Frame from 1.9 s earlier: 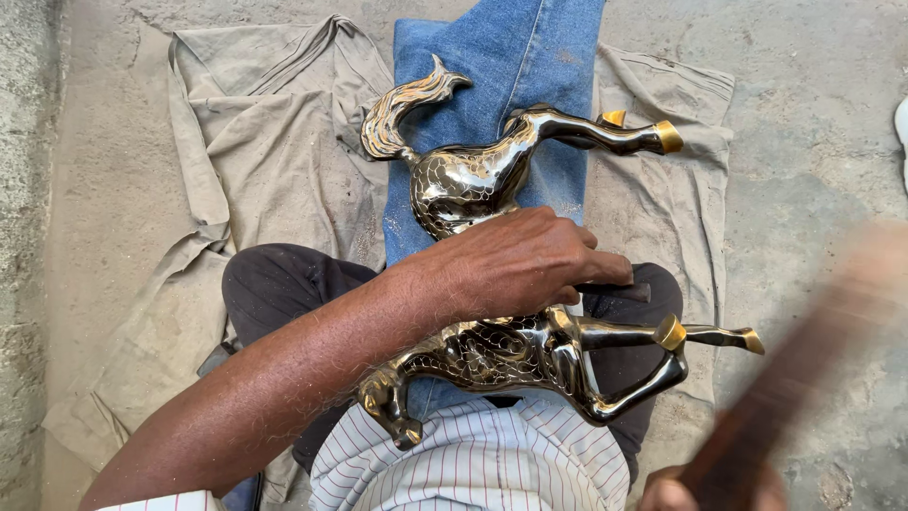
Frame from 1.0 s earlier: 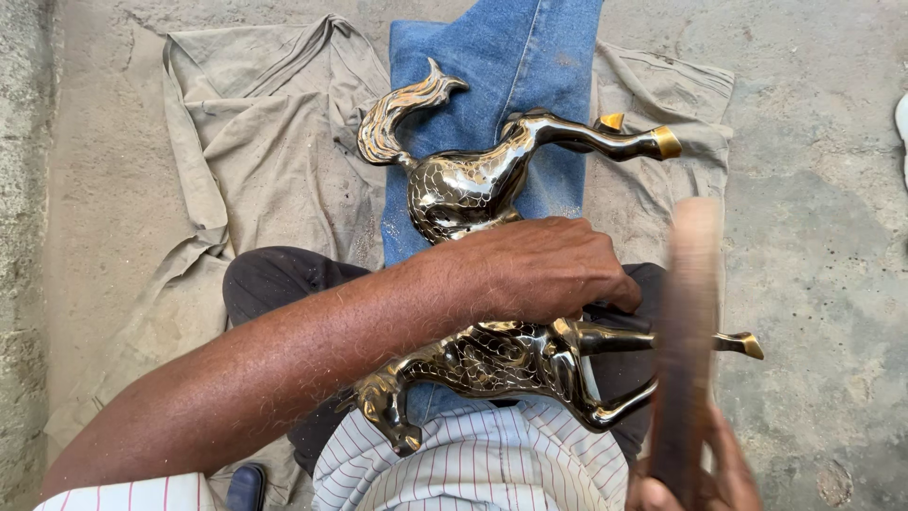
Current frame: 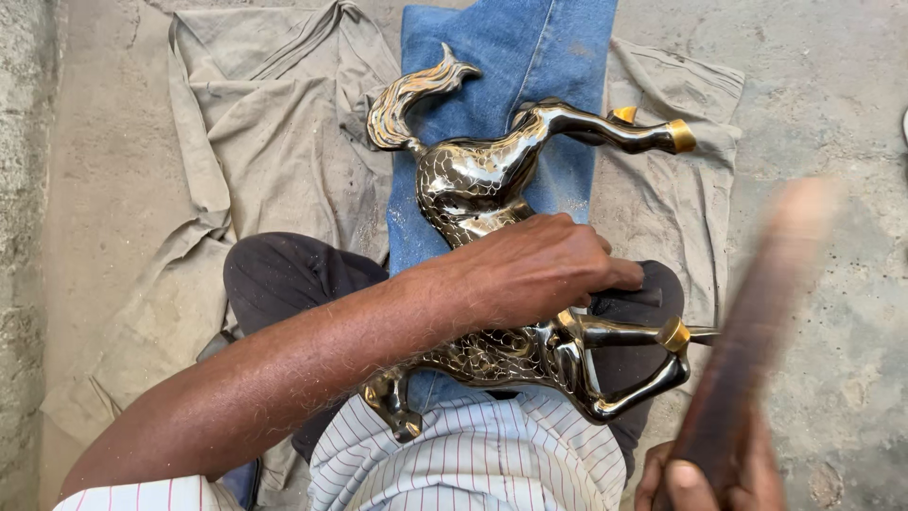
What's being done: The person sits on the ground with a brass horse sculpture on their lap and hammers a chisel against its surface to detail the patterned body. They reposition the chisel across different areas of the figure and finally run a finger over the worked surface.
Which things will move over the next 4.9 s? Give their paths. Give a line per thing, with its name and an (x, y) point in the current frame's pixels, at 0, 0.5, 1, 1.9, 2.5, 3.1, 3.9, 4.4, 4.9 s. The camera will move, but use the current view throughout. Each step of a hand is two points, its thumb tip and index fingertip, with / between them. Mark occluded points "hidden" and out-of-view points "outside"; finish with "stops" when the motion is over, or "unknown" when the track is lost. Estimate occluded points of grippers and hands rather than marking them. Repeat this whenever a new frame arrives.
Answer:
wooden mallet stick: (752, 348) (809, 379) (804, 250) (762, 98) (651, 216) (599, 235) (820, 362) (712, 399) (697, 348)
dark steel chisel: (624, 295) (588, 260) (526, 257) (551, 256) (513, 255) (515, 260) (336, 322) (421, 322) (457, 240)
left hand: (596, 279)/(626, 277) (587, 289)/(608, 251) (551, 277)/(529, 241) (562, 277)/(551, 236) (542, 276)/(518, 258) (542, 273)/(519, 250) (380, 326)/(366, 315) (457, 340)/(446, 320) (488, 261)/(474, 231)
right hand: (672, 459)/(707, 391) (702, 458)/(745, 409) (772, 347)/(791, 302) (716, 270)/(754, 226) (748, 309)/(772, 205) (705, 280)/(686, 177) (728, 378)/(741, 385) (666, 394)/(679, 385) (660, 354)/(662, 342)

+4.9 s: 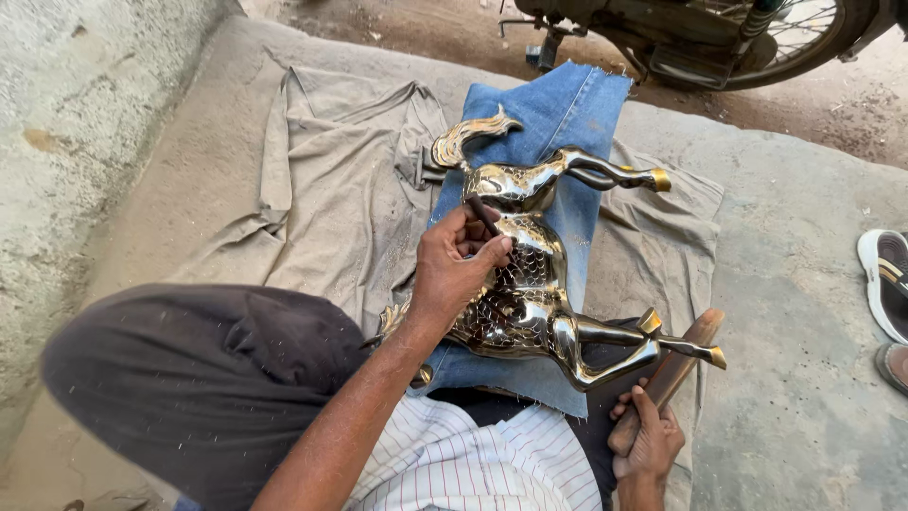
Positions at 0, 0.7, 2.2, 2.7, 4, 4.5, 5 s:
wooden mallet stick: (667, 379) (670, 372) (726, 153) (724, 163) (693, 186) (674, 185) (665, 171)
dark steel chisel: (485, 221) (553, 167) (568, 155) (572, 159) (563, 162) (559, 164) (555, 170)
left hand: (506, 240)/(498, 219) (562, 197)/(557, 167) (561, 180)/(567, 146) (564, 186)/(574, 152) (556, 190)/(560, 155) (556, 191)/(558, 154) (555, 195)/(552, 157)
right hand: (634, 380)/(638, 374) (657, 372)/(645, 362) (718, 251)/(727, 223) (741, 261)/(744, 232) (730, 250)/(735, 214) (733, 240)/(720, 186) (718, 221)/(710, 181)

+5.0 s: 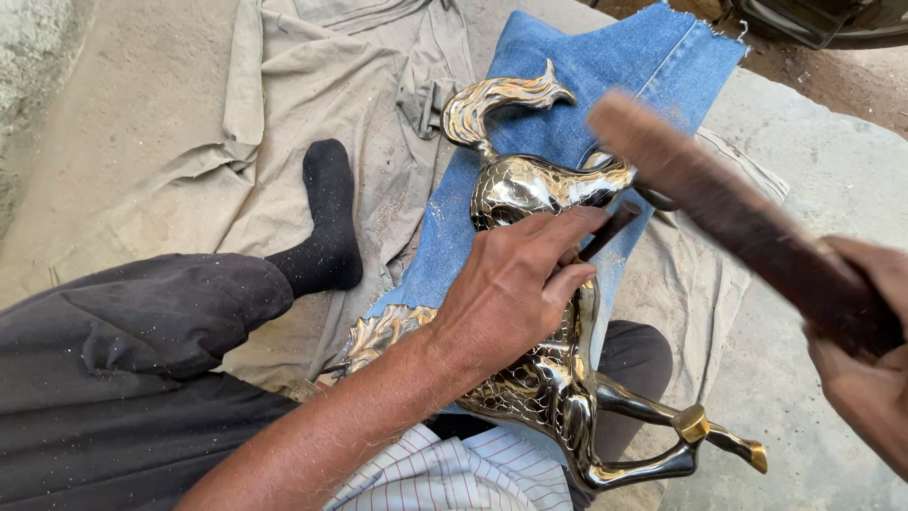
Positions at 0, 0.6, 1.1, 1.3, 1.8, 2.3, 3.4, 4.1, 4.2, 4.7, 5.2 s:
wooden mallet stick: (745, 230) (783, 167) (714, 233) (761, 175) (764, 204) (759, 225) (688, 260) (661, 467) (653, 474) (869, 501) (818, 305)
dark steel chisel: (603, 236) (590, 245) (590, 251) (587, 251) (583, 268) (581, 278) (571, 304) (484, 417) (484, 414) (567, 275) (575, 260)
left hand: (593, 272)/(602, 215) (588, 279)/(586, 222) (584, 288)/(582, 235) (582, 291)/(580, 234) (576, 308)/(572, 257) (580, 313)/(572, 267) (589, 334)/(578, 294) (498, 499)/(489, 461) (503, 501)/(494, 465) (570, 348)/(565, 290) (574, 300)/(563, 244)
right hand: (800, 320)/(807, 265) (804, 319)/(818, 249) (807, 334)/(827, 253) (796, 333)/(822, 268) (802, 332)/(827, 263) (832, 375)/(817, 293) (824, 389)/(835, 310) (615, 478)/(637, 455) (607, 482)/(626, 456) outside/(787, 490) (849, 405)/outside

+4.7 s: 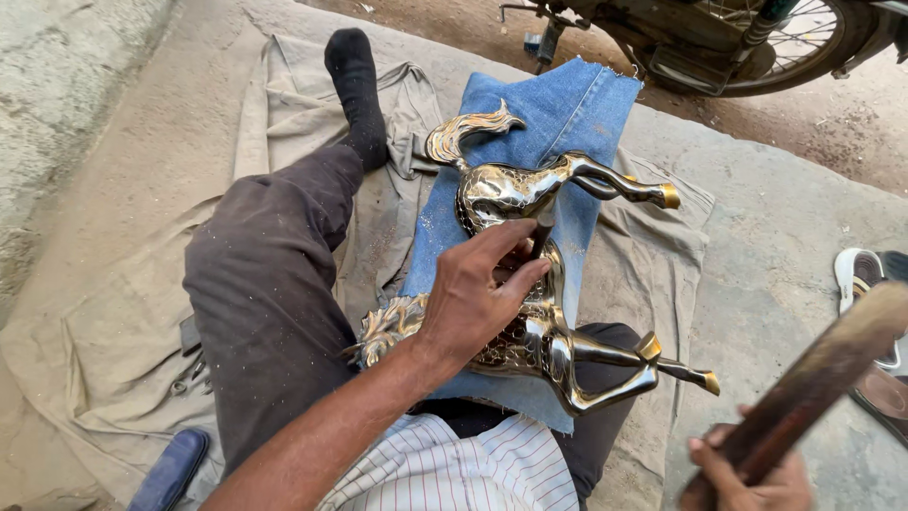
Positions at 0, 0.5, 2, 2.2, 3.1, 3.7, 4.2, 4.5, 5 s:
wooden mallet stick: (802, 397) (695, 215) (702, 249) (846, 308) (606, 378) hidden hidden hidden (590, 428)
dark steel chisel: (539, 238) (548, 238) (556, 244) (528, 250) (346, 311) (278, 334) stops
rusty brown chisel: hidden hidden hidden hidden (205, 349) (205, 349) (205, 349) (205, 347) (227, 341)
left hand: (545, 268)/(536, 226) (545, 245)/(532, 204) (552, 244)/(545, 207) (525, 252)/(507, 215) (275, 330)/(268, 322) (311, 391)/(328, 377) (158, 334)/(151, 324) (152, 339)/(155, 336) (221, 325)/(216, 312)
right hand: (697, 438)/(744, 408) (755, 304)/(781, 265) (788, 308)/(804, 306) (808, 327)/(823, 323) (584, 397)/(596, 393) (521, 368)/(532, 361) (521, 378)/(534, 373) (519, 384)/(531, 382) (576, 451)/(595, 439)

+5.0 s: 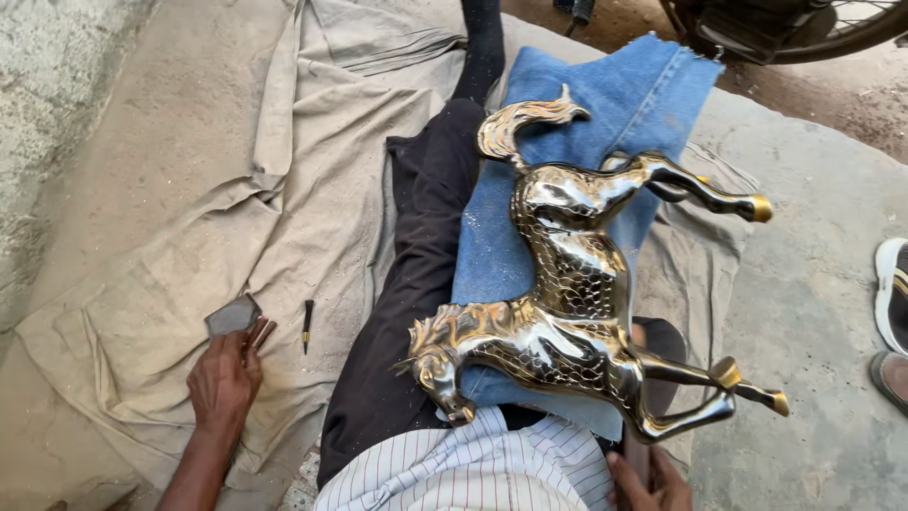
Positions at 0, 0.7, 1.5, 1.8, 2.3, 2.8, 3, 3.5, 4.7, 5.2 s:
brass horse sculpture: (582, 277) (580, 279) (603, 276) (627, 280) stops
wooden mallet stick: (636, 433) (587, 455) hidden hidden hidden (703, 484) outside (781, 450) (744, 440) (795, 460)
rusty brown chisel: (254, 336) (394, 333) hidden hidden (569, 357) (601, 371) (618, 383) (642, 411) (654, 414) (650, 410)
left hand: (258, 333)/(251, 319) (426, 344)/(422, 360) (506, 429)/(493, 449) (515, 458)/(515, 449) (583, 391)/(585, 359) (602, 419)/(626, 361) (611, 425)/(641, 370) (617, 431)/(656, 388) (609, 424)/(649, 383) (601, 424)/(647, 374)
right hand: (618, 454)/(634, 439) (751, 385)/(754, 372) (778, 287)/(768, 275) (810, 298)/(780, 265) (589, 335)/(579, 328) (677, 475)/(685, 454) outside/(757, 505) outside/(778, 494) outside/(785, 476) (782, 489)/(810, 467)

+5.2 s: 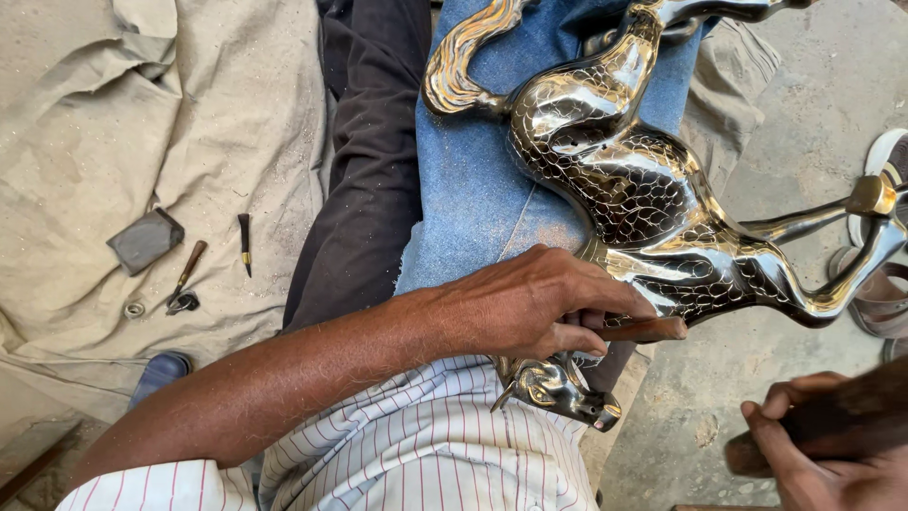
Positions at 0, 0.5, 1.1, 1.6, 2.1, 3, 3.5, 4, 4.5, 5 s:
wooden mallet stick: (830, 419) (770, 374) (806, 380) (820, 337) (862, 406) outside outside (801, 433) outside outside
rusty brown chisel: (638, 329) (633, 326) (623, 316) (615, 309) (615, 228) (717, 297) (713, 318) (697, 335) (688, 338) (676, 342)
left hand: (602, 367)/(663, 314) (594, 360)/(649, 303) (588, 352)/(638, 296) (579, 346)/(629, 289) (605, 281)/(631, 209) (669, 337)/(748, 295) (659, 338)/(730, 309) (647, 348)/(715, 327) (638, 349)/(706, 334) (636, 356)/(702, 338)
right hand: (768, 410)/(800, 390) (786, 436)/(790, 397) (795, 414)/(784, 374) (821, 405)/(839, 386) (765, 412)/(814, 380) (764, 444)/(810, 455) (762, 457)/(803, 469) (748, 473)/(794, 478) (766, 459)/(787, 474) (759, 457)/(794, 473)

